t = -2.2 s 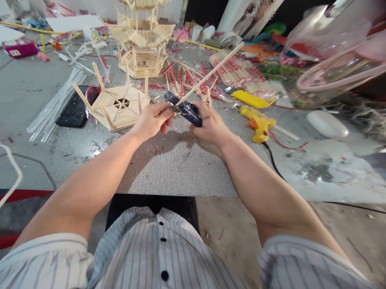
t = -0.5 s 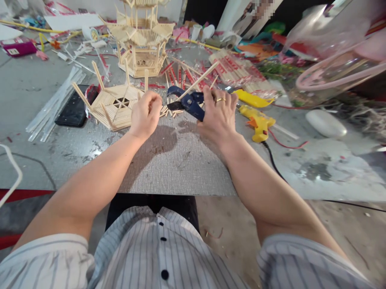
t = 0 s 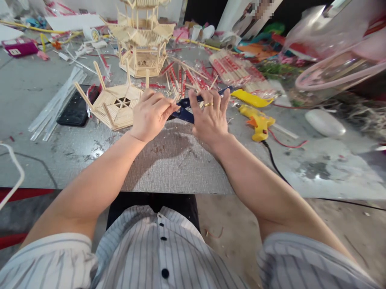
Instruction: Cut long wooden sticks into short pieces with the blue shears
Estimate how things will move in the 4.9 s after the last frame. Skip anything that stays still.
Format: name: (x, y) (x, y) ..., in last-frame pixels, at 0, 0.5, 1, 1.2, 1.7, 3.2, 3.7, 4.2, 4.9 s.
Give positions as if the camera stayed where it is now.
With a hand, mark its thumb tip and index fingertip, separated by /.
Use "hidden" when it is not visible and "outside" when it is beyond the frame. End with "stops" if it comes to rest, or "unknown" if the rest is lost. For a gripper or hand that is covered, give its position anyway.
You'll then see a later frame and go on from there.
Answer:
blue shears: (186, 110) (181, 115) (177, 120) (183, 114) (227, 80) (210, 82) (207, 98) (211, 97) (217, 103)
long wooden stick: (184, 85) (166, 90) (155, 89) (154, 88) (168, 97) (178, 89) (195, 123) (194, 124) (198, 111)
left hand: (180, 108)/(173, 109) (172, 100)/(167, 111) (163, 86)/(162, 101) (163, 86)/(162, 95) (172, 96)/(176, 95) (173, 102)/(172, 111) (194, 134)/(178, 139) (192, 138)/(180, 141) (193, 118)/(188, 132)
right hand: (188, 121)/(184, 94) (188, 125)/(179, 101) (184, 129)/(177, 105) (189, 125)/(184, 98) (206, 101)/(204, 87) (198, 106)/(203, 101) (204, 97)/(190, 102) (215, 91)/(195, 94) (230, 87)/(203, 96)

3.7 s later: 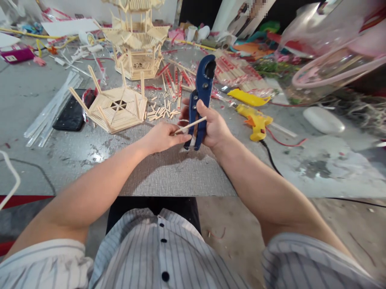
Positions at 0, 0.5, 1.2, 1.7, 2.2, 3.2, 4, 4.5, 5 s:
blue shears: (201, 100) (205, 99) (212, 104) (217, 98) (221, 78) (227, 80) (224, 87) (205, 95) (190, 102)
long wooden stick: (190, 125) (190, 126) (193, 113) (204, 135) (177, 90) (175, 102) (199, 135) (175, 93) (178, 94)
left hand: (190, 137)/(174, 142) (188, 141)/(176, 143) (188, 120)/(183, 134) (196, 146)/(188, 154) (170, 104)/(172, 113) (179, 114)/(170, 125) (193, 146)/(202, 141) (169, 102)/(171, 115) (169, 102)/(168, 116)
right hand: (198, 99)/(185, 104) (209, 93)/(190, 96) (225, 89)/(198, 97) (232, 86)/(202, 99) (197, 110)/(202, 88) (200, 105)/(201, 97) (209, 98)/(196, 95) unknown

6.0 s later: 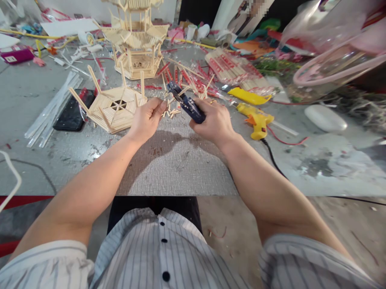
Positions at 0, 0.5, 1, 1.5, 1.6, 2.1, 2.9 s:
left hand: (168, 102)/(164, 116) (168, 103)/(164, 116) (167, 103)/(164, 116) (167, 103)/(163, 115) (167, 103)/(163, 116) (171, 105)/(165, 113) (162, 115)/(161, 117)
right hand: (191, 122)/(187, 103) (192, 122)/(188, 103) (191, 122)/(190, 112) (188, 122)/(189, 116) (188, 122)/(188, 114) (190, 122)/(188, 116) (188, 124)/(193, 110)

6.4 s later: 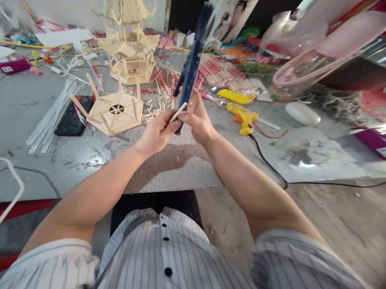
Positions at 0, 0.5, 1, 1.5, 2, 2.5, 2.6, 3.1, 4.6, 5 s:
blue shears: (193, 68) (220, 77) (226, 79) (179, 105) (176, 108) stops
long wooden stick: (178, 112) (193, 131) (157, 98) (169, 101) (170, 102) (170, 103) (170, 103) (170, 102) (172, 102) (173, 100)
left hand: (186, 121)/(184, 123) (190, 137)/(193, 134) (161, 109)/(163, 111) (169, 109)/(169, 117) (169, 110)/(168, 119) (168, 110)/(165, 122) (168, 110)/(164, 122) (168, 109)/(163, 123) (170, 109)/(168, 114) (169, 107)/(167, 116)
right hand: (173, 109)/(177, 86) (185, 106)/(187, 87) (195, 110)/(194, 90) (185, 122)/(184, 98) (183, 125)/(180, 106) (183, 125)/(180, 109) (183, 126)/(180, 110) (183, 126)/(180, 111) (183, 126)/(179, 108) (183, 128)/(178, 106)

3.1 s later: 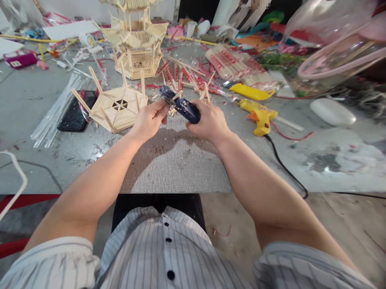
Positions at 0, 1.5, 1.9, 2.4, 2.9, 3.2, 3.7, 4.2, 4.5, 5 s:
long wooden stick: (175, 97) (177, 97) (178, 94) (177, 97) (178, 96) (179, 97) (178, 95) (179, 96) (183, 96) (180, 98)
left hand: (172, 105)/(166, 120) (174, 105)/(172, 110) (173, 103)/(171, 113) (174, 104)/(169, 116) (172, 103)/(171, 113) (173, 103)/(170, 115) (173, 101)/(168, 114) (174, 106)/(173, 109) (176, 101)/(173, 113) (175, 102)/(170, 115)
right hand: (189, 124)/(186, 107) (188, 123)/(185, 103) (189, 126)/(184, 102) (188, 124)/(185, 104) (188, 123)/(186, 105) (188, 123)/(186, 106) (189, 122)/(188, 115) (189, 123)/(187, 106) (189, 123)/(187, 101) (188, 125)/(185, 104)

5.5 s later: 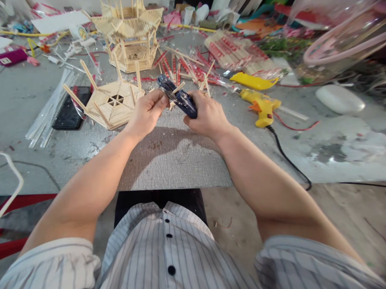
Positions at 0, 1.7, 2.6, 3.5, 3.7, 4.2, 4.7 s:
blue shears: (179, 97) (185, 119) (191, 81) (176, 96) stops
left hand: (169, 95)/(166, 109) (162, 106)/(161, 113) unknown
right hand: (187, 118)/(183, 99) (181, 128)/(183, 129) (191, 101)/(197, 87) (183, 115)/(179, 93) (183, 115)/(178, 96) (183, 116)/(178, 100) (182, 116)/(179, 101)

